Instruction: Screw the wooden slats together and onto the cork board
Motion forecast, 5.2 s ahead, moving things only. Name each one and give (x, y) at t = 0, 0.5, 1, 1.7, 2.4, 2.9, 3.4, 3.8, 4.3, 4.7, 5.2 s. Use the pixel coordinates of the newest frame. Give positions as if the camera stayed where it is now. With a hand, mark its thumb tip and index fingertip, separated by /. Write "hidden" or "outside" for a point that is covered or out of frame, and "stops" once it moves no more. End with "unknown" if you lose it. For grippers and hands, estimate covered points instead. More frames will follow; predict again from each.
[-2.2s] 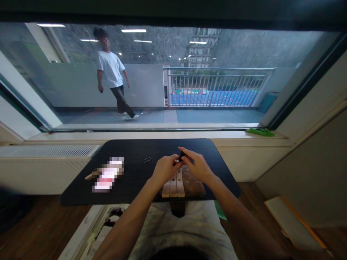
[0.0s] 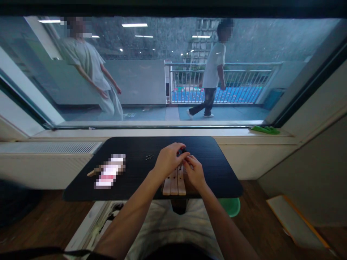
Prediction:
right hand: (183, 161)/(179, 160) (187, 167)/(184, 161) (181, 172)/(182, 165) (181, 172)/(182, 165) (181, 172)/(183, 165) (183, 171)/(182, 165) stops

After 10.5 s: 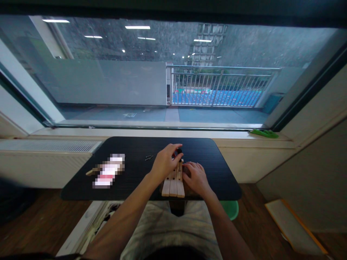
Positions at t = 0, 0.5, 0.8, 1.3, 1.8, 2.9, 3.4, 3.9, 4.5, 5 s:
left hand: (181, 154)/(182, 147) (181, 156)/(182, 150) (180, 156)/(183, 151) (183, 158)/(184, 153) stops

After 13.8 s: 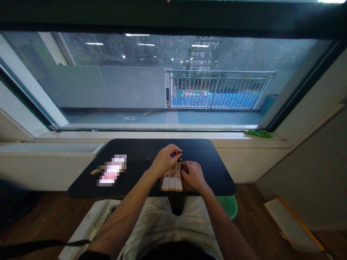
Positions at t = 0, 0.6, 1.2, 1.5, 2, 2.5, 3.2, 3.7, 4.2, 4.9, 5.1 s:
right hand: (183, 170)/(180, 166) (183, 171)/(180, 166) (183, 170)/(181, 166) (183, 170)/(181, 166) (180, 171)/(181, 166) (179, 172)/(181, 166) (179, 172)/(178, 167) (178, 173)/(177, 170) (178, 175)/(178, 169) stops

